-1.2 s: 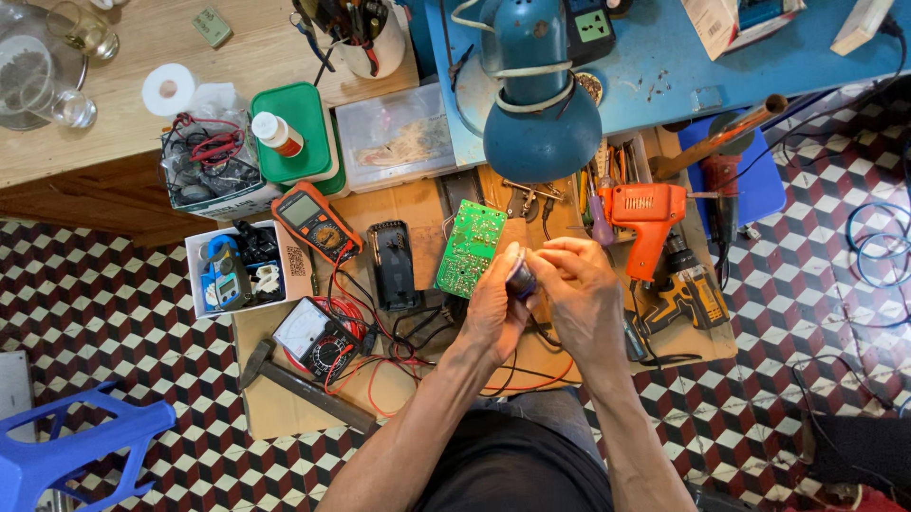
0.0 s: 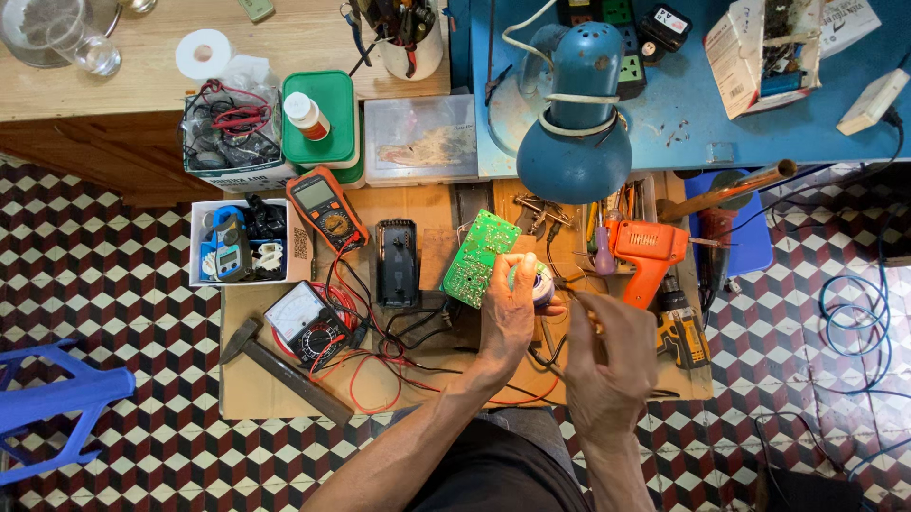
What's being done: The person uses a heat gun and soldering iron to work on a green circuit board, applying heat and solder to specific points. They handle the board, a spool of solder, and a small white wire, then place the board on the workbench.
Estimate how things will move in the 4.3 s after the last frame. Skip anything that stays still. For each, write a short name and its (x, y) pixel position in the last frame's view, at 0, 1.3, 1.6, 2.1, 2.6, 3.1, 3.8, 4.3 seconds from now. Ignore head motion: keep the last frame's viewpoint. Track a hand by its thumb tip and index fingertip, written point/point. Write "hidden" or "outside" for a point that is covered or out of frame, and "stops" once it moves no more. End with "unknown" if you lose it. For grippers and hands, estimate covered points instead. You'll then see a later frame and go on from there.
solder wire spool: (539, 284) (543, 286) (540, 289) (544, 297) (549, 309) (583, 302) (575, 300) (574, 303)
left hand: (526, 258)/(535, 266) (538, 263)/(538, 270) (533, 262)/(541, 270) (541, 269)/(549, 278) (588, 314)/(581, 305) (602, 290)/(604, 283) (589, 271)/(594, 282) (583, 268)/(602, 278)
right hand: (571, 308)/(580, 294) (585, 301)/(582, 296) (582, 299)/(575, 296) (619, 310)/(619, 293) (604, 360)/(614, 346) (519, 360)/(534, 342) (436, 398)/(444, 365) (393, 413)/(396, 386)

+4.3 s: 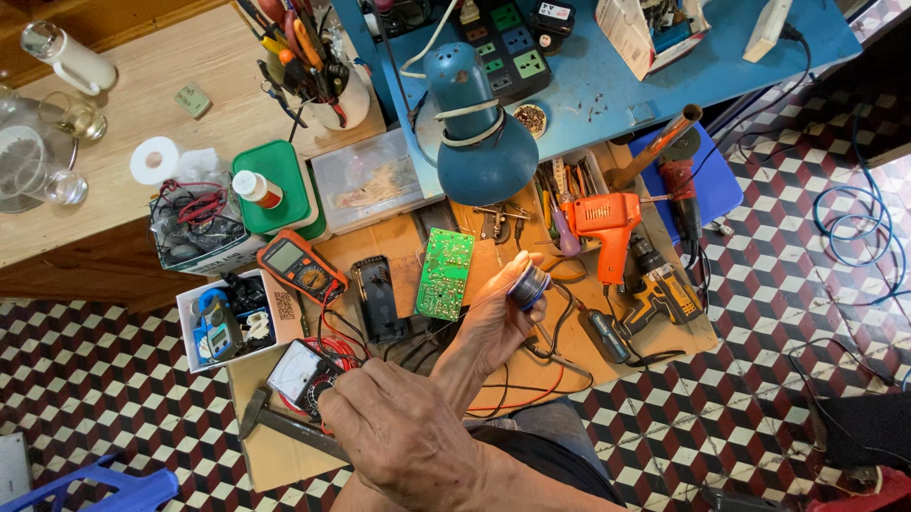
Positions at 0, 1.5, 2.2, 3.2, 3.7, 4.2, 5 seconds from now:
solder wire spool: (528, 289) (422, 170) (424, 157) stops
green circuit board: (444, 274) (444, 274) (448, 245) (463, 258) (461, 248) (469, 248) (470, 253)
orange soldering gun: (605, 223) (605, 223) (605, 223) (607, 199) (598, 256) (555, 254) (543, 252)
left hand: (516, 254)/(540, 259) (410, 142)/(407, 141) (431, 265)/(422, 226) (445, 225)/(442, 216) (441, 225)/(433, 222) (452, 227)/(445, 223) (454, 228)/(446, 223)
right hand: (342, 432)/(336, 406) (500, 249)/(497, 243) (432, 249)/(430, 242) (595, 223)/(634, 204) (553, 277)/(553, 267) (514, 274)/(519, 265) (506, 274)/(511, 268)

